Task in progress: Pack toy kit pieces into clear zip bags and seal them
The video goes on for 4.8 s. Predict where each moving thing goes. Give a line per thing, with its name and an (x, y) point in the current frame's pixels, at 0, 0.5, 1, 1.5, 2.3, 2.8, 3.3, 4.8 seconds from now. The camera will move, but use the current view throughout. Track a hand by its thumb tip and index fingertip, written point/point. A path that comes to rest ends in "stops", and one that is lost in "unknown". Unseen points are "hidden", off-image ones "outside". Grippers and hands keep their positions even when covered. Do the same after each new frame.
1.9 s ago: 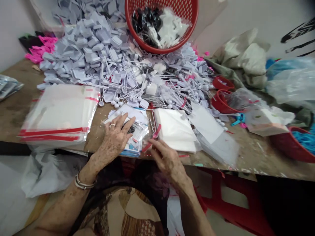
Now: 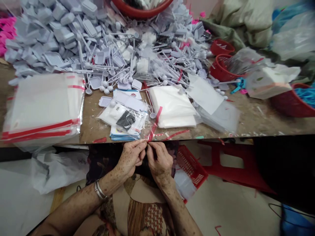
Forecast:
clear bag filled with toy kit pieces: (125, 117) (126, 117) (125, 117) (125, 118) (123, 116) (126, 117) (126, 113) (126, 108)
red adhesive backing strip: (156, 123) (156, 123) (157, 122) (156, 124) (193, 162) hidden hidden hidden
left hand: (150, 142)/(148, 147) (149, 142)/(148, 149) (148, 142)/(150, 139) (145, 143)/(149, 144) (113, 140)/(115, 145) (107, 147)/(102, 134) (108, 142)/(110, 132) (100, 114)/(103, 112)
right hand: (152, 147)/(147, 144) (150, 145)/(147, 143) (149, 143)/(147, 145) (149, 145)/(148, 149) (190, 168)/(189, 170) (160, 154)/(156, 143) (135, 126)/(136, 128) (126, 121)/(124, 108)

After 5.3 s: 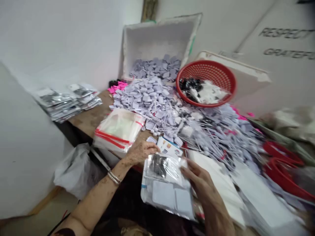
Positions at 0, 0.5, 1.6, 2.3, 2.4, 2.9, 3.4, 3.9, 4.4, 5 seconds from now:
clear bag filled with toy kit pieces: (167, 184) (166, 135) (85, 87) (85, 87) (85, 87) hidden hidden hidden hidden hidden
blue-edged cartoon sticker sheet: (168, 148) (168, 148) (168, 148) (167, 159) (168, 158) (168, 157) (169, 156) (170, 157) (170, 159) (170, 156)
white paper sheet: hidden hidden hidden hidden hidden hidden hidden hidden (224, 180) (215, 175)
left hand: (158, 151)/(159, 151) (158, 155)/(156, 145) (103, 96)/(103, 93) (152, 172)/(160, 161) (153, 172)/(160, 162) (155, 165)/(158, 168) (156, 161)/(153, 162) (157, 162)/(161, 160) (164, 179)/(170, 170) (164, 176)/(171, 170)
right hand: (180, 165)/(179, 157) (171, 143)/(180, 142) (169, 184)/(170, 178) (169, 183)/(169, 173) (174, 182)/(168, 176) (175, 181)/(170, 177) (174, 172)/(173, 178) (162, 179)/(162, 165) (203, 206)/(197, 192) (221, 190)/(211, 184)

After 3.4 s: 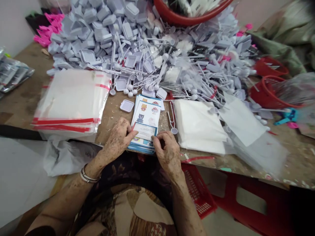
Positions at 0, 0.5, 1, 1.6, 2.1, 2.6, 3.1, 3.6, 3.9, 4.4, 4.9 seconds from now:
blue-edged cartoon sticker sheet: (147, 121) (149, 121) (149, 122) (149, 118) (150, 118) (149, 119) (149, 119) (150, 119) (149, 119) (149, 132) (149, 132)
white paper sheet: hidden hidden (214, 130) (201, 122) (203, 121) (201, 122) (205, 122) (206, 122) (207, 123) (224, 157) (215, 190)
left hand: (134, 130)/(130, 133) (135, 132)/(140, 127) (146, 146)/(152, 134) (147, 142)/(153, 133) (149, 143)/(154, 134) (149, 143)/(154, 134) (149, 144)/(155, 134) (149, 143)/(154, 134) (148, 144)/(154, 134) (180, 165)/(179, 151) (202, 182)/(199, 169)
right hand: (156, 136)/(156, 143) (144, 147)/(142, 134) (189, 162)/(183, 153) (206, 133)/(196, 130) (214, 137)/(203, 133) (206, 136)/(195, 130) (212, 135)/(206, 134) (219, 136)/(206, 134) (222, 141)/(207, 135) (229, 183)/(230, 176) (249, 229)/(252, 197)

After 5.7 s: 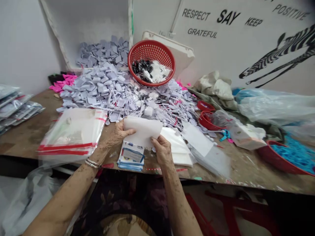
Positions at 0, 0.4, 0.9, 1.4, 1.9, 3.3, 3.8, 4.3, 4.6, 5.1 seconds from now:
blue-edged cartoon sticker sheet: (132, 152) (132, 152) (132, 152) (134, 155) (140, 151) (154, 172) (146, 180) (138, 190) (132, 161) (137, 167)
white paper sheet: (143, 132) (144, 135) (137, 139) (136, 142) (133, 142) (145, 161) (135, 175) (121, 193) (113, 163) (121, 173)
clear bag with red seal strip: hidden hidden hidden hidden (75, 133) (78, 131) (79, 130) (80, 130) (128, 132) (131, 142)
left hand: (137, 130)/(136, 122) (138, 127)/(137, 124) (123, 137)/(121, 129) (134, 160)/(136, 156) (140, 157)/(142, 159) (82, 135)/(82, 133) (83, 136)/(83, 130) (83, 120)/(82, 124) (126, 138)/(127, 138) (129, 142)/(128, 144)
right hand: (152, 137)/(150, 132) (151, 142)/(150, 139) (146, 151)/(147, 143) (145, 154)/(147, 144) (146, 157)/(140, 164) (150, 171)/(152, 171) unknown

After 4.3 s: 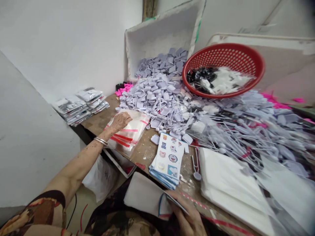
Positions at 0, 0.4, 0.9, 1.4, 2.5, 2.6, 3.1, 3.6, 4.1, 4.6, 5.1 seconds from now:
blue-edged cartoon sticker sheet: (166, 205) (165, 170) (170, 182) (173, 182) (219, 224) (223, 228) (203, 201) (196, 197) (202, 197) (195, 192) (190, 181)
white paper sheet: (148, 196) (148, 163) (152, 177) (157, 177) (193, 208) (194, 210) (193, 186) (187, 183) (192, 180) (189, 176) (184, 164)
clear bag with red seal strip: (128, 126) (170, 140) (171, 151) (165, 153) (171, 150) (171, 151) (171, 151) (167, 147) (179, 155) stops
left hand: (131, 119)/(130, 122) (166, 146)/(166, 147) (167, 151)/(166, 153) (163, 174)/(168, 174) (168, 155)/(173, 154) (169, 158)/(175, 157) (171, 163)/(180, 161) (169, 161)/(178, 158) (166, 159)/(170, 158) (170, 165)/(173, 165) (172, 166)/(177, 167)
right hand: (171, 206)/(166, 198) (170, 166)/(163, 162) (176, 176)/(167, 172) (177, 177)/(171, 176) (212, 208)/(206, 204) (216, 212)/(208, 207) (199, 193)/(195, 190) (196, 191)/(192, 188) (200, 189)/(199, 188) (195, 185)/(192, 183) (192, 179)/(189, 185)

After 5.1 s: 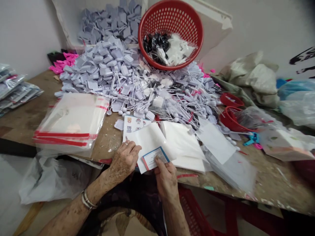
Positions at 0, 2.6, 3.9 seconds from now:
blue-edged cartoon sticker sheet: (155, 158) (148, 142) (139, 140)
white paper sheet: (149, 144) (137, 137) (136, 132)
clear bag with red seal strip: (141, 141) (139, 141) (136, 136)
left hand: (137, 152)/(142, 150) (151, 166)/(147, 147) (132, 147)/(136, 141)

